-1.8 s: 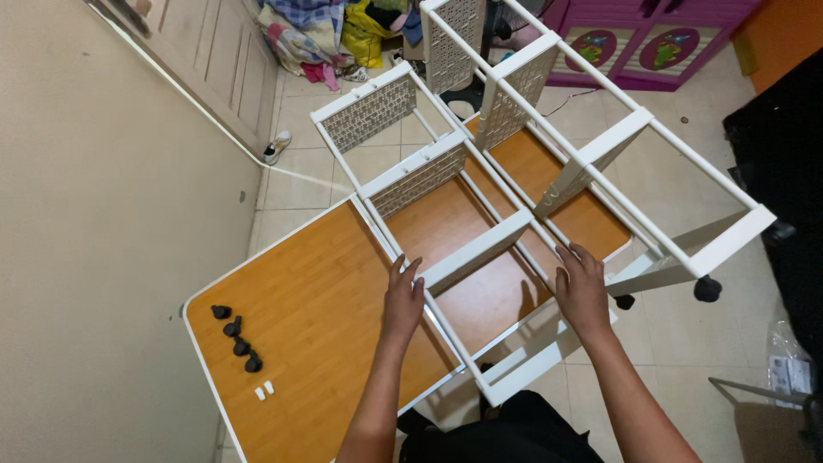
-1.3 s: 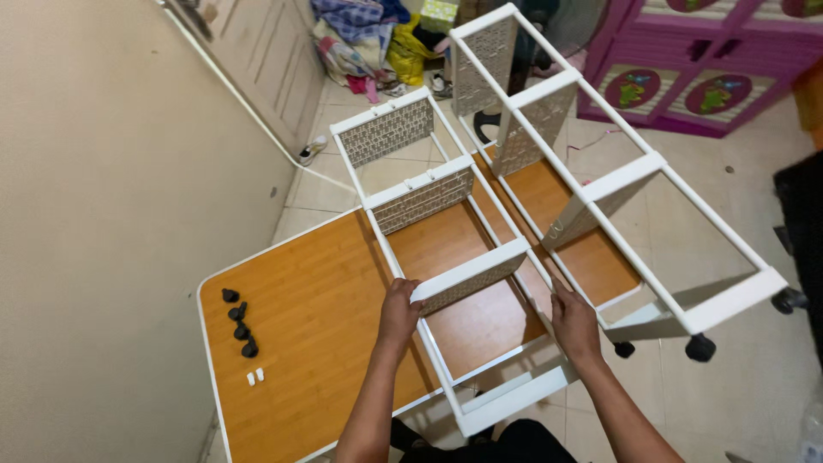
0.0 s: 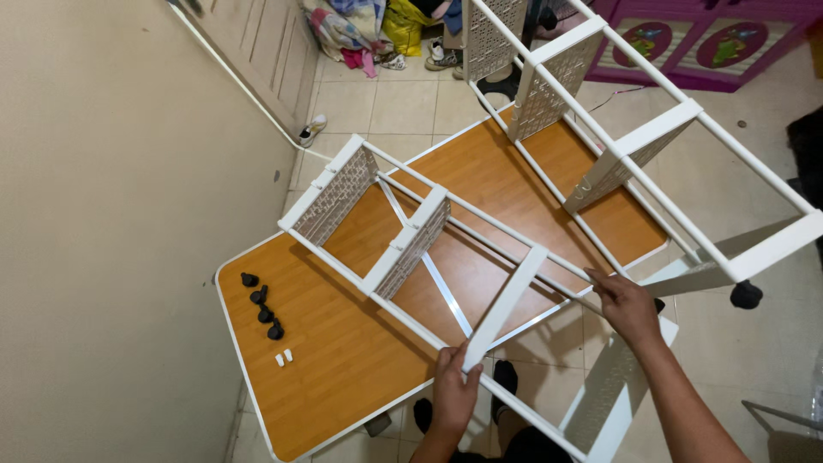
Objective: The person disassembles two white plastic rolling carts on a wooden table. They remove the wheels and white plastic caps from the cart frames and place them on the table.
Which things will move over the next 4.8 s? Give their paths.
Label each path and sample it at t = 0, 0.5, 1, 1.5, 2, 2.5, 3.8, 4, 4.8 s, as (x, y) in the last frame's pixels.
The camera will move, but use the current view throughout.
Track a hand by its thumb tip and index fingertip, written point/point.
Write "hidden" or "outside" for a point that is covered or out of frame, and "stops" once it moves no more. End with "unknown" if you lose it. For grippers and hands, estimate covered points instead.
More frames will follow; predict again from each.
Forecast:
small white plastic hook: (396, 247) (416, 247) (411, 243) (409, 255) (404, 254) (403, 251) (291, 358) (284, 377) (285, 378)
small white plastic hook: (415, 224) (434, 226) (429, 223) (425, 231) (417, 231) (415, 234) (303, 339) (294, 365) (290, 374)
small white plastic hook: (316, 186) (333, 187) (321, 189) stops
small white plastic hook: (332, 170) (348, 170) (335, 173) stops
left hand: (479, 364)/(468, 336) (477, 380)/(478, 349) (421, 306)/(417, 288) (416, 267)/(397, 250) (412, 260)/(401, 249) (410, 257)/(399, 246) (308, 365)/(296, 350) (300, 385)/(289, 370) (297, 385)/(289, 368)
right hand: (601, 291)/(588, 268) (615, 290)/(613, 272) (490, 280)/(491, 264) (439, 242)/(432, 224) (426, 237)/(415, 224) (423, 239)/(412, 229) (316, 350)/(310, 330) (306, 376)/(299, 356) (300, 381)/(290, 365)

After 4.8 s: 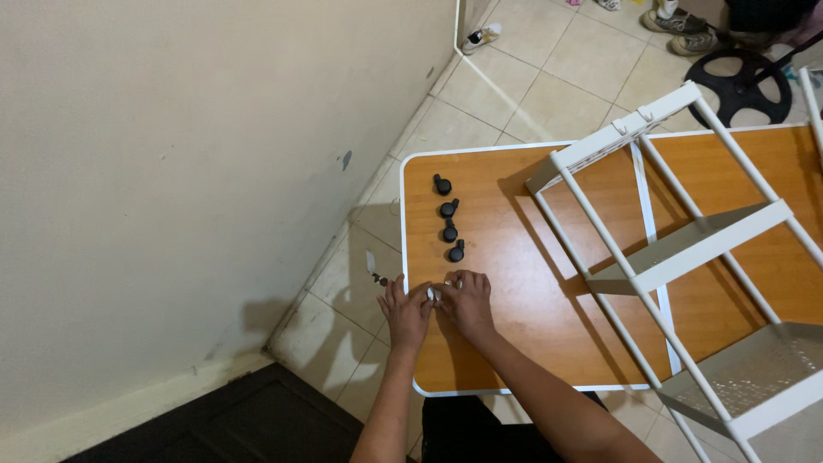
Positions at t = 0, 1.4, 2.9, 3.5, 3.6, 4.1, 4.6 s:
small white plastic hook: (620, 127) (620, 127) (603, 146) stops
small white plastic hook: (646, 114) (646, 114) (629, 136) (627, 133) stops
left hand: (430, 303)/(428, 283) (490, 271)/(487, 253) (586, 164)/(578, 141) (592, 155)/(584, 143) stops
right hand: (439, 303)/(436, 284) (520, 285)/(524, 267) (618, 150)/(621, 136) (612, 147)/(614, 138) (612, 146)/(614, 137) (610, 144)/(613, 135) (602, 139)/(610, 133)

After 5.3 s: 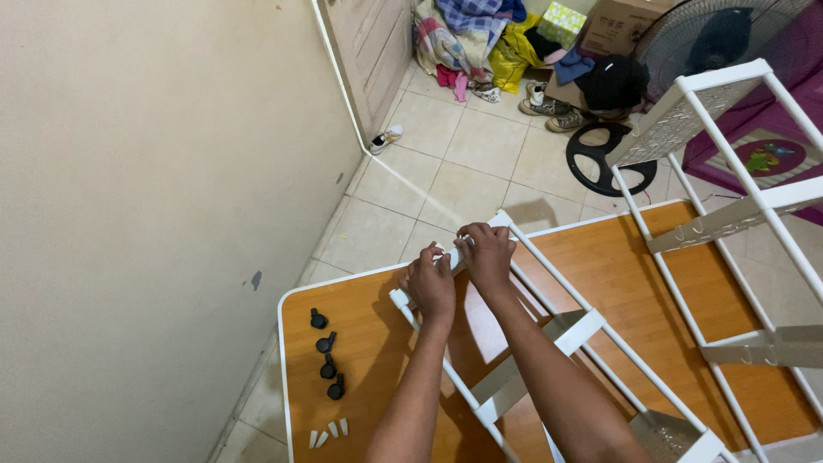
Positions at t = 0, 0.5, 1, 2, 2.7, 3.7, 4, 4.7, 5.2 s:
small white plastic hook: (438, 255) (432, 272) (382, 355) outside outside outside stops
small white plastic hook: (463, 239) (451, 261) (408, 335) outside (353, 461) (365, 462) stops
left hand: (447, 257)/(440, 253) (439, 270)/(434, 266) (393, 365)/(384, 362) outside outside outside outside outside outside
right hand: (457, 241)/(461, 235) (453, 265)/(456, 256) (408, 343)/(409, 330) outside/(358, 458) outside/(353, 456) outside outside outside outside

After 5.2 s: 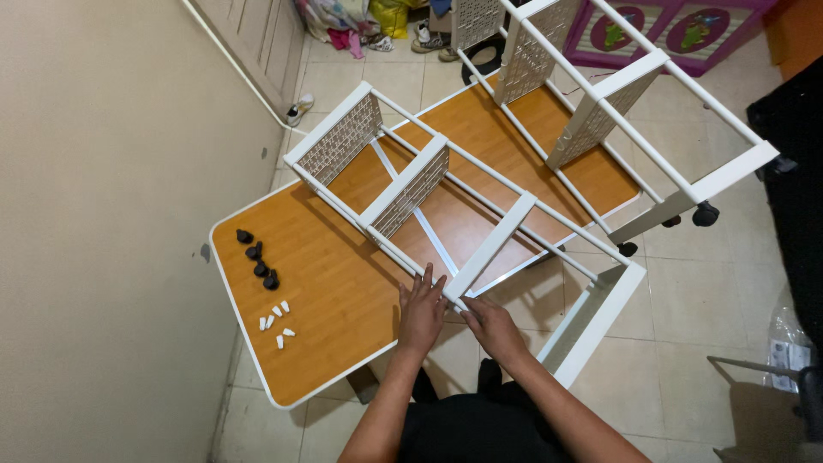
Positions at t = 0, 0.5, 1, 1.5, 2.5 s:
left hand: (444, 299)/(446, 278) (439, 281)/(446, 263) (437, 261)/(445, 245) stops
right hand: (462, 313)/(461, 298) (453, 289)/(456, 280) (449, 265)/(453, 260) stops

